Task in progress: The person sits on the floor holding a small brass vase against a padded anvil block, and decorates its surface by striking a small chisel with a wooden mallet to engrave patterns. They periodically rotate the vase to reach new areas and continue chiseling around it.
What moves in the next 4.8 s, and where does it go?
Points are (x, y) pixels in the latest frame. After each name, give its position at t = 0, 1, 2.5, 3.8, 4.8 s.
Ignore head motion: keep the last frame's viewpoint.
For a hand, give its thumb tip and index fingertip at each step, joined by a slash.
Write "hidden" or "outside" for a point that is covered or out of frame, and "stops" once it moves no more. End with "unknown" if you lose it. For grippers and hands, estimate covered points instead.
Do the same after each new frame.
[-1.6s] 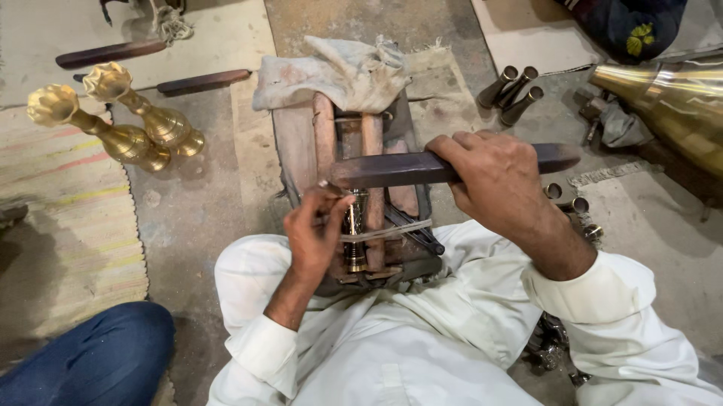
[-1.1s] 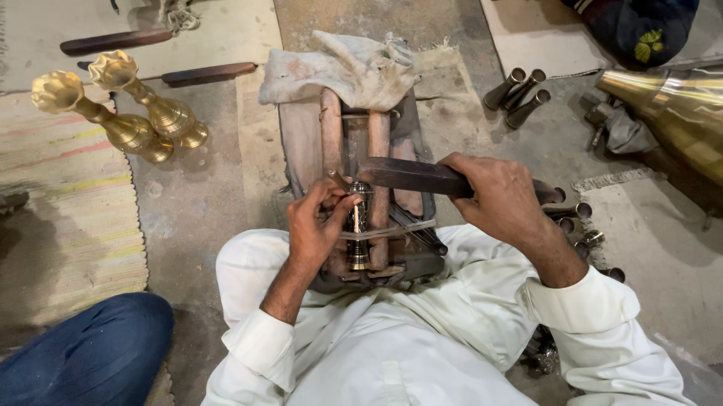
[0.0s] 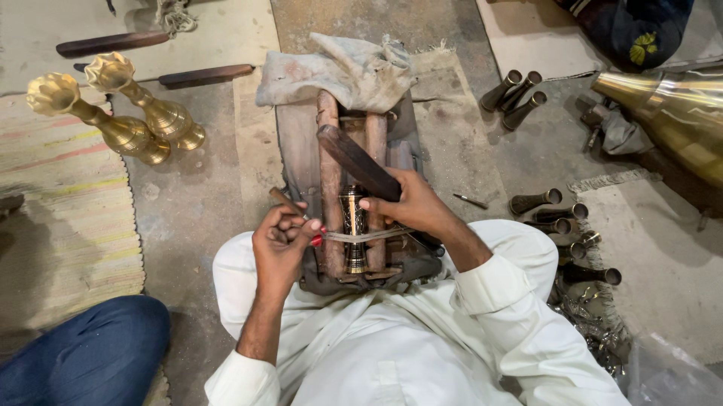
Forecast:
dark wooden mallet stick: (381, 186) (484, 177) (487, 178) (364, 186) (480, 265)
small chisel: (294, 209) (374, 189) (360, 183) (276, 239) (320, 214)
left hand: (315, 222)/(305, 206) (374, 203)/(371, 181) (363, 199)/(359, 180) (290, 245)/(286, 231) (341, 214)/(328, 210)
right hand: (365, 205)/(366, 189) (484, 188)/(472, 157) (483, 191)/(469, 163) (340, 209)/(363, 177) (464, 244)/(462, 250)

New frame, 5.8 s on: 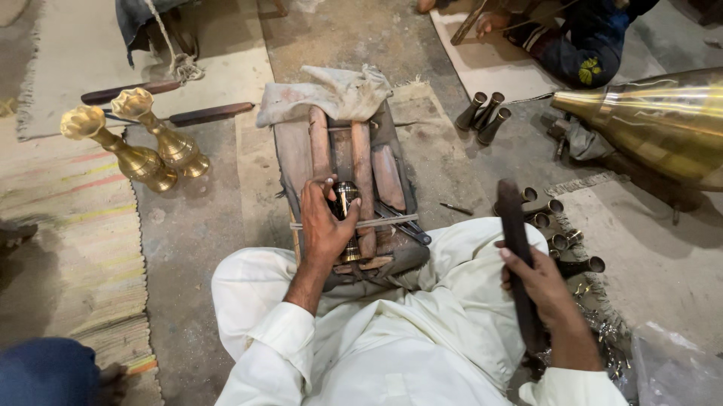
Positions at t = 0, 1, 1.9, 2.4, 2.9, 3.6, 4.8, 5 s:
dark wooden mallet stick: (521, 265) (578, 215) (646, 378) (552, 289) hidden hidden hidden hidden
small dark engraved brass vase: (348, 220) (358, 216) (357, 228) (355, 233) (358, 233) (360, 235) (353, 239) (352, 235)
left hand: (355, 202)/(333, 179) (368, 200)/(349, 188) (365, 211)/(346, 195) (363, 216)/(345, 200) (369, 215)/(348, 209) (370, 219)/(350, 215) (356, 217)/(345, 216) (352, 209)/(340, 208)
right hand: (502, 253)/(497, 249) (552, 231)/(558, 221) (595, 398)/(593, 379) (531, 313)/(532, 299) (466, 270)/(471, 256) (499, 331)/(508, 321) (483, 265)/(491, 252) (425, 232)/(424, 188)

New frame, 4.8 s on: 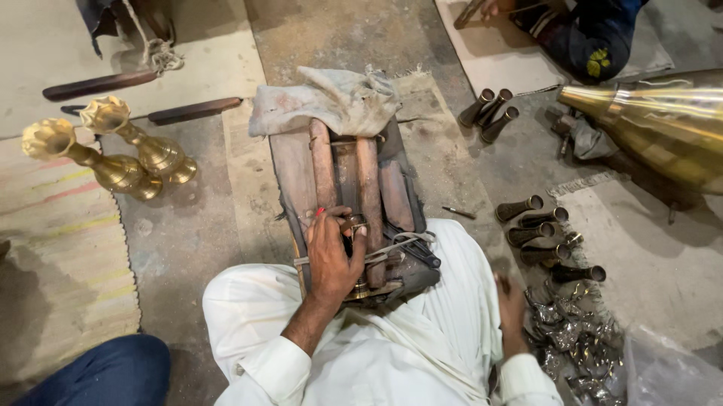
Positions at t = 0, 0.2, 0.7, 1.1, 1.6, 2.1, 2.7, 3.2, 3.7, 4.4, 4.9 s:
dark wooden mallet stick: hidden hidden hidden hidden hidden hidden hidden hidden hidden (517, 285) (465, 266)
small chisel: hidden (333, 216) hidden hidden hidden (332, 191) (324, 200) (330, 206) (324, 211) (303, 188) (342, 184)
small dark engraved brass vase: (357, 254) (355, 250) (353, 237) (355, 226) (354, 227) (353, 226) (352, 231) stops
left hand: (360, 231)/(348, 230) (356, 224)/(343, 222) (357, 210)/(339, 201) (362, 201)/(341, 185) (353, 201)/(340, 205) (337, 214)/(337, 210) (330, 223)/(329, 203) (337, 224)/(333, 221) (333, 222)/(329, 218) (315, 200)/(311, 189) (342, 193)/(349, 174)
right hand: (486, 271)/(493, 257) (430, 244)/(429, 197) (459, 169)/(445, 187) (482, 200)/(469, 216) (464, 217)/(455, 224) (458, 243)/(453, 241) (468, 229)/(474, 215) (445, 208)/(449, 202) (481, 281)/(479, 261) (523, 257)/(500, 262) (445, 261)/(452, 267)

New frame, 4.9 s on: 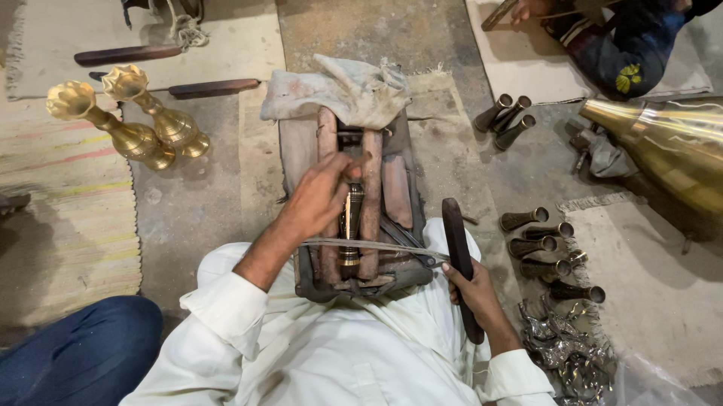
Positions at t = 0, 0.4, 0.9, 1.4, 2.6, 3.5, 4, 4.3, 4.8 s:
dark wooden mallet stick: (462, 271) (463, 271) (463, 270) (467, 271) (471, 180) (469, 183) (445, 231) (442, 227) (455, 229)
small chisel: (346, 174) (336, 178) (314, 161) (344, 159) (358, 187) (350, 188) (318, 209) (302, 220) (279, 235)
left hand: (345, 183)/(354, 165) (354, 203)/(356, 178) (319, 171)/(321, 160) (356, 186)/(354, 162) (357, 198)/(363, 182) (339, 200)/(351, 184) (319, 227)/(326, 225) (332, 230)/(335, 218) (289, 232)/(294, 222)
right hand: (442, 263)/(449, 270) (444, 263)/(448, 269) (442, 261)/(446, 266) (449, 264)/(451, 263) (470, 189)/(452, 157) (469, 194)/(451, 165) (423, 225)/(427, 220) (417, 224)/(423, 226) (436, 228)/(435, 223)

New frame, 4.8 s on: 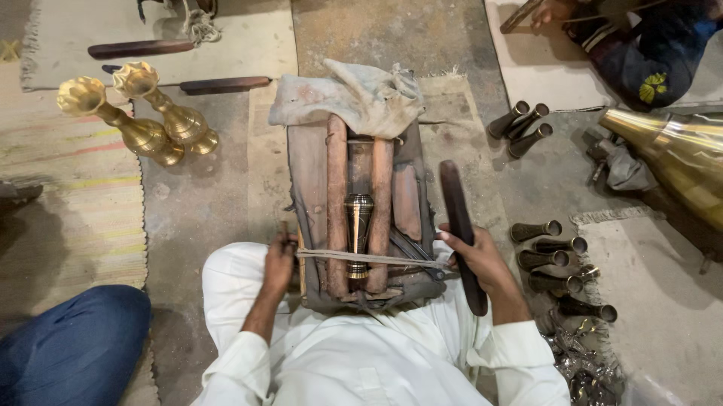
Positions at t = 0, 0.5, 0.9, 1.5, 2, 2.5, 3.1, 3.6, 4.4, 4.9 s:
dark wooden mallet stick: (463, 238) (473, 270) (472, 265) (470, 265) (474, 265) (488, 217) (475, 228) (515, 228) (512, 226) (461, 246)
small chisel: (285, 236) (307, 214) (329, 193) (322, 186) (376, 176) (402, 191) (410, 199) (406, 197) (403, 194) (399, 191)
left hand: (294, 232)/(299, 222) (367, 220)/(354, 185) (336, 198)/(339, 181) (334, 196)/(329, 175) (377, 200)/(374, 175) (392, 206)/(397, 185) (392, 212)/(400, 194) (389, 210)/(405, 191) (386, 206)/(399, 187) (389, 205)/(395, 184)
right hand: (444, 236)/(442, 230) (455, 256)/(456, 267) (453, 250)/(454, 258) (452, 250)/(454, 257) (457, 258)/(453, 248) (475, 232)/(490, 213) (466, 246)/(479, 226) (480, 232)/(496, 217) (482, 230)/(497, 213) (466, 257)/(469, 229)

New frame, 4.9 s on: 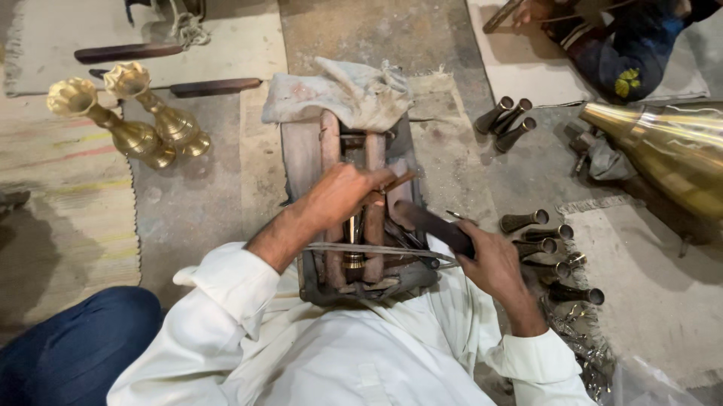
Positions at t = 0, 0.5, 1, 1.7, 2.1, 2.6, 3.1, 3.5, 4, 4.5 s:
dark wooden mallet stick: (454, 238) (479, 198) (463, 161) (437, 143) (449, 166) (481, 177) (489, 199) (424, 189) (379, 188) (457, 199)
small chisel: (392, 185) (386, 187) (366, 181) (337, 187) (317, 173) (371, 186) (384, 196) (321, 166) (311, 187) (393, 181)
left hand: (382, 199)/(388, 179) (379, 201)/(383, 179) (365, 194)/(362, 178) (357, 197)/(342, 190) (342, 185)/(328, 170) (369, 202)/(369, 181) (371, 206)/(380, 190) (335, 184)/(326, 168) (324, 206)/(317, 186) (384, 199)/(391, 173)
right hand: (459, 249)/(461, 221) (479, 215)/(478, 180) (463, 171)/(447, 139) (423, 144)/(406, 123) (454, 179)/(437, 148) (476, 185)/(475, 151) (487, 209)/(480, 180) (401, 205)/(411, 194) (360, 202)/(368, 191) (438, 211)/(443, 193)

